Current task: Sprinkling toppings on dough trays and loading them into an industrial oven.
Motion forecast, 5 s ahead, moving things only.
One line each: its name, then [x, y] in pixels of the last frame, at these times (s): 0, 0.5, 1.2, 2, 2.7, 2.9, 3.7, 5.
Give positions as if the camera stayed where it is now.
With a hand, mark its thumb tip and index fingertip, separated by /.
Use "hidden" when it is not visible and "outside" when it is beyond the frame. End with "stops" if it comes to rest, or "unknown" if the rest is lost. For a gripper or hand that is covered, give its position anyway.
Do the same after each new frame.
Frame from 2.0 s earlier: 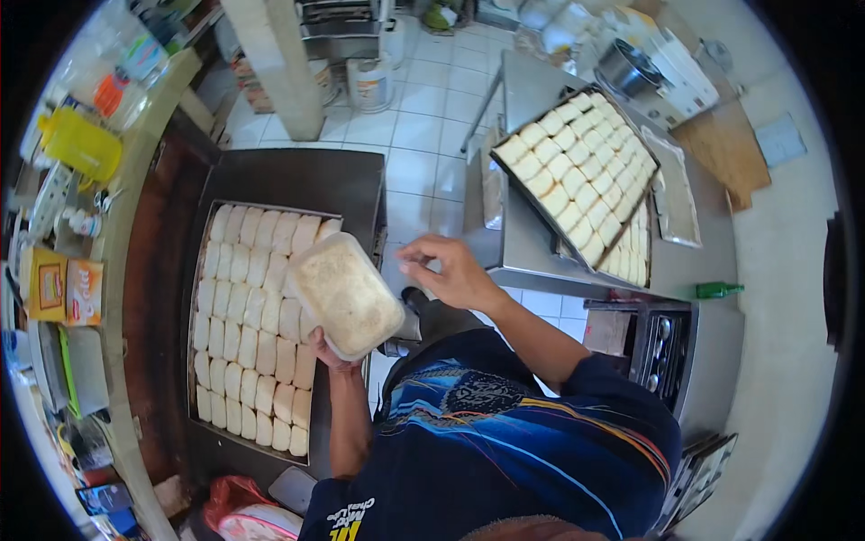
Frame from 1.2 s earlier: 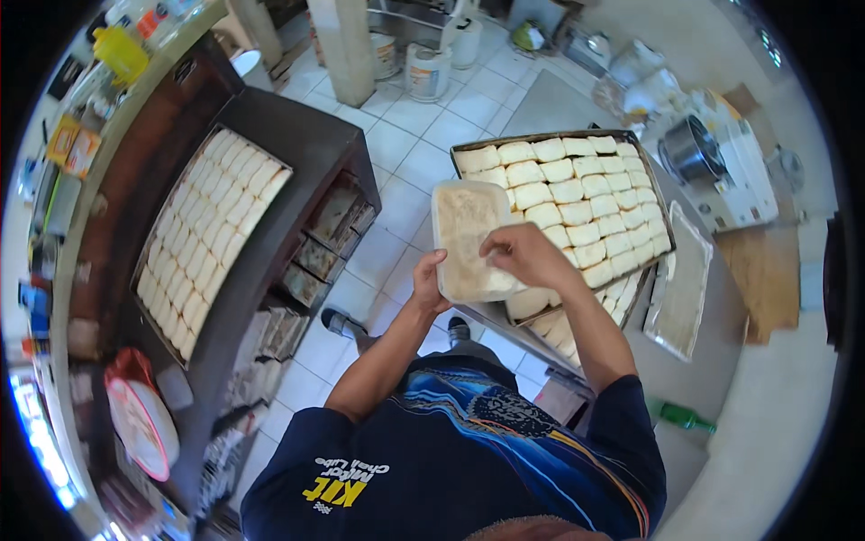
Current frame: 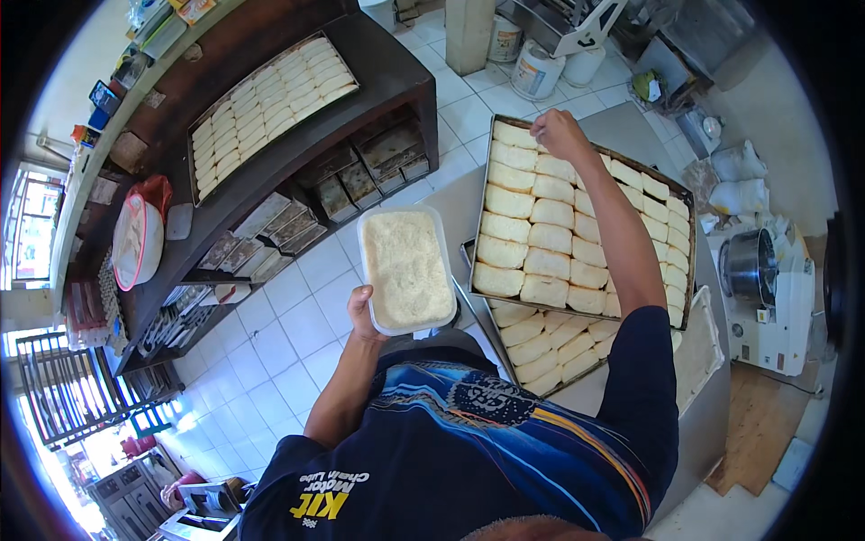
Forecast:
clear plastic tub of crumb topping: [407, 269] [423, 277] [425, 284] [512, 238] [433, 315] [413, 333] hidden [507, 238]
left hand: [365, 290]/[393, 262] [380, 295]/[414, 268] [385, 299]/[422, 277] [489, 251]/[508, 227] unknown
right hand: [541, 135]/[536, 132] [538, 178]/[531, 177] [539, 225]/[532, 219] [554, 242]/[543, 237] [532, 216]/[525, 212] [521, 241]/[513, 240] [582, 261]/[575, 261] [591, 222]/[582, 216]

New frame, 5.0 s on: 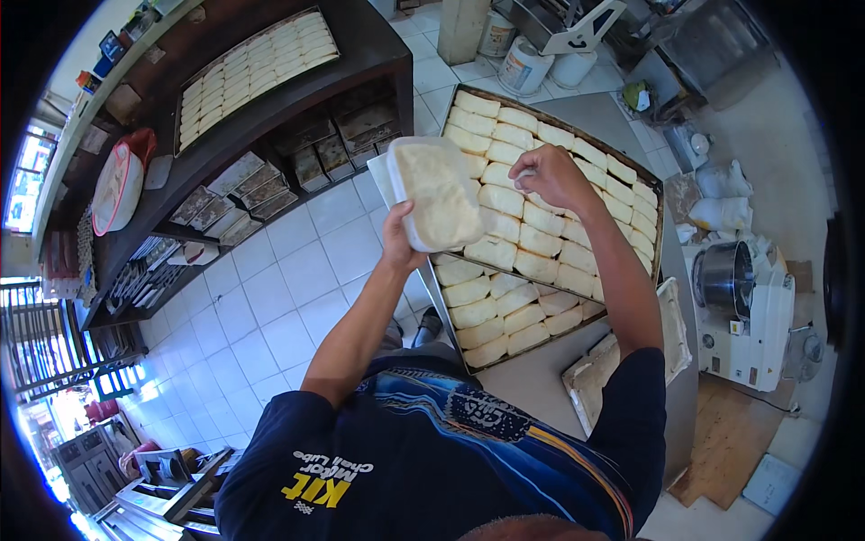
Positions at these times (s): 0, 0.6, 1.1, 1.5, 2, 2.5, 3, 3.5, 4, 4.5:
clear plastic tub of crumb topping: [437, 193] [385, 227] [385, 235] [404, 234] [428, 233] [499, 198] [503, 184] [453, 235] [442, 255] [446, 259]
left hand: [407, 205]/[429, 189] [350, 250]/[378, 223] [347, 259]/[376, 231] unknown
right hand: [528, 184]/[519, 178] [545, 120]/[539, 119] [533, 98]/[528, 99] [550, 97]/[545, 98] [577, 125]/[571, 124] [521, 238]/[512, 226] [573, 155]/[565, 150] [585, 141]/[579, 138] [592, 175]/[586, 171] [592, 212]/[587, 208]

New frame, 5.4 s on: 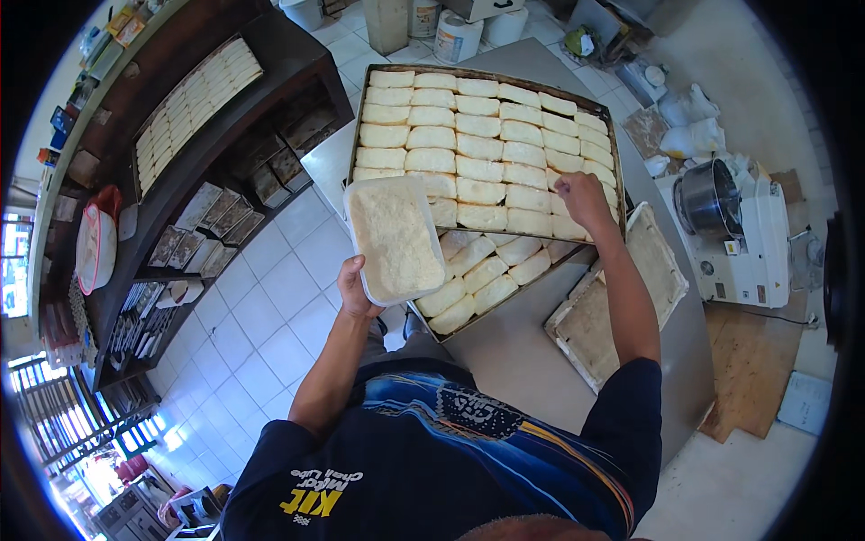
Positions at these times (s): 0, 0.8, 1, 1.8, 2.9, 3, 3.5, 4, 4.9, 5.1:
clear plastic tub of crumb topping: [395, 239] [502, 200] [511, 190] hidden [388, 167] [386, 162] [433, 192] [452, 189] [515, 171] [508, 169]
left hand: [358, 259]/[387, 233] [467, 201]/[493, 194] [479, 189]/[505, 186] unknown
right hand: [560, 192]/[555, 189] [501, 167]/[497, 151] [512, 168]/[506, 157] [565, 124]/[562, 120] [540, 58]/[535, 58] [546, 57]/[541, 56] [588, 95]/[582, 93] [572, 95]/[567, 93] [535, 194]/[530, 187] [575, 142]/[567, 138]

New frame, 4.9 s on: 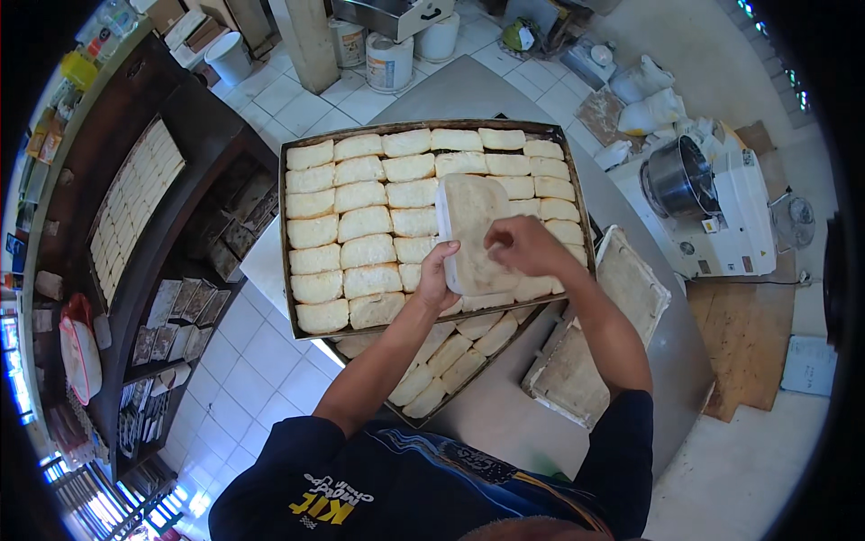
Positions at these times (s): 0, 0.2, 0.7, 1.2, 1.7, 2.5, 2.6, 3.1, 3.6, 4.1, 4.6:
clear plastic tub of crumb topping: [477, 234] [469, 233] [422, 270] [433, 286] [444, 303] [494, 263] [490, 262] [448, 281] [445, 283] [443, 285] [440, 279]
left hand: [451, 248]/[476, 236] [442, 246]/[465, 233] [387, 290]/[413, 265] unknown
right hand: [502, 257]/[497, 248] [540, 185]/[530, 181] [566, 152]/[561, 146] [567, 185]/[561, 183] [578, 218]/[575, 212] [553, 263]/[548, 254] [566, 249]/[562, 242] [591, 248]/[589, 241] [601, 227]/[597, 222] [596, 192]/[593, 188] [591, 167]/[586, 164]

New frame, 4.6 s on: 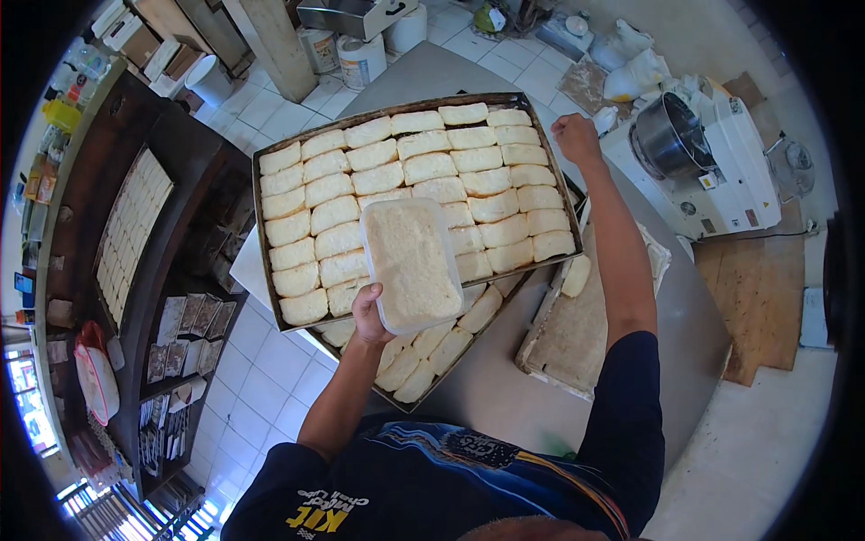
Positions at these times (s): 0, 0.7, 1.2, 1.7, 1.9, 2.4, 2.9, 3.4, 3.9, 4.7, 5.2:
clear plastic tub of crumb topping: [411, 265] [406, 263] [399, 266] [394, 280] [395, 276] [348, 308] [245, 369] [204, 390] [154, 402] [153, 424] [134, 389]
metal baking tray of dough rolls: [411, 204] [411, 204] [411, 204] [411, 204] [411, 204] [411, 204] [404, 196] [395, 199] [207, 219] [130, 264] [135, 267]
left hand: [374, 288]/[402, 260] [370, 286]/[396, 259] [363, 294]/[389, 263] [357, 308]/[383, 276] [357, 306]/[387, 277] [304, 341]/[328, 304] [223, 400]/[236, 366] [203, 424]/[203, 388] [161, 435]/[152, 401] [163, 458]/[156, 433] [136, 419]/[131, 392]
right hand: [558, 133]/[553, 130] [538, 104]/[531, 104] [534, 96]/[528, 97] [525, 99]/[520, 98] [495, 124]/[488, 117] [458, 302]/[455, 289] [442, 258]/[436, 260] [472, 245]/[461, 236] [316, 240]/[306, 234] [160, 231]/[159, 232] [157, 243]/[175, 244]

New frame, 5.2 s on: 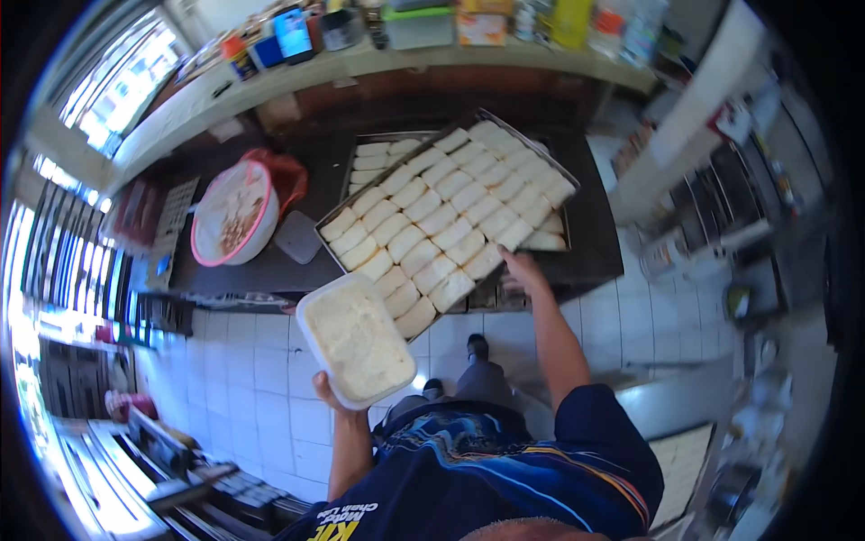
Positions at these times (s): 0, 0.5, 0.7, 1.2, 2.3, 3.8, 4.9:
clear plastic tub of crumb topping: [355, 341] [538, 357] [557, 413] [527, 472] [576, 453] [518, 459] [548, 461]
metal baking tray of dough rolls: [680, 471] [680, 471] [680, 471] [632, 475] stops
left hand: [324, 368]/[343, 334] [498, 361]/[537, 354] [523, 402]/[554, 397] [495, 481]/[522, 461] [552, 458]/[572, 449] [483, 472]/[511, 451] [522, 473]/[545, 452]
right hand: [505, 244]/[503, 256] [546, 396]/[558, 369] [597, 455]/[612, 438] [582, 539]/[584, 534] [582, 464]/[586, 453] [643, 371]/[640, 367] [581, 462]/[579, 453]

